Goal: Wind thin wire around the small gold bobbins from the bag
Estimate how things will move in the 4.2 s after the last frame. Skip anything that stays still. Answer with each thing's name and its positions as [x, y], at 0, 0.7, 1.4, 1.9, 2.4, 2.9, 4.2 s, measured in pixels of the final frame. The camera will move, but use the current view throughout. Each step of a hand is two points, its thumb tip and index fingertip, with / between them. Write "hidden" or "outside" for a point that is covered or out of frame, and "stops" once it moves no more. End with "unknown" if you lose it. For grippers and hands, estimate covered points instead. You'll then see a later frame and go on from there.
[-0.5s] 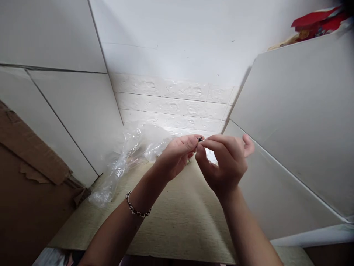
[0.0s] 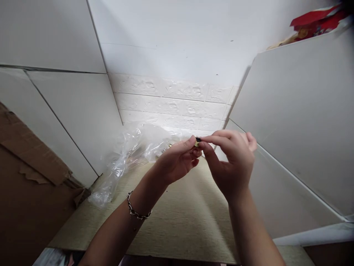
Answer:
left hand: [194, 136]/[199, 145] [197, 141]/[198, 148] [200, 143]/[196, 135] [198, 143]/[194, 134] [198, 143]/[192, 135] [199, 145]/[195, 136] [198, 138]/[199, 148]
right hand: [204, 143]/[202, 143] [202, 144]/[200, 145] [208, 143]/[206, 145] [202, 144]/[199, 147] [202, 143]/[200, 148] [204, 145]/[202, 153] [206, 141]/[206, 146]

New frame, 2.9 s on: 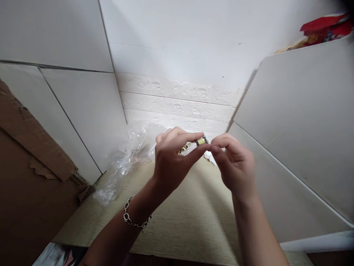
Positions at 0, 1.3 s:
left hand: [207, 146]/[203, 137] [205, 139]/[206, 149]
right hand: [212, 147]/[210, 154] [213, 142]/[213, 148]

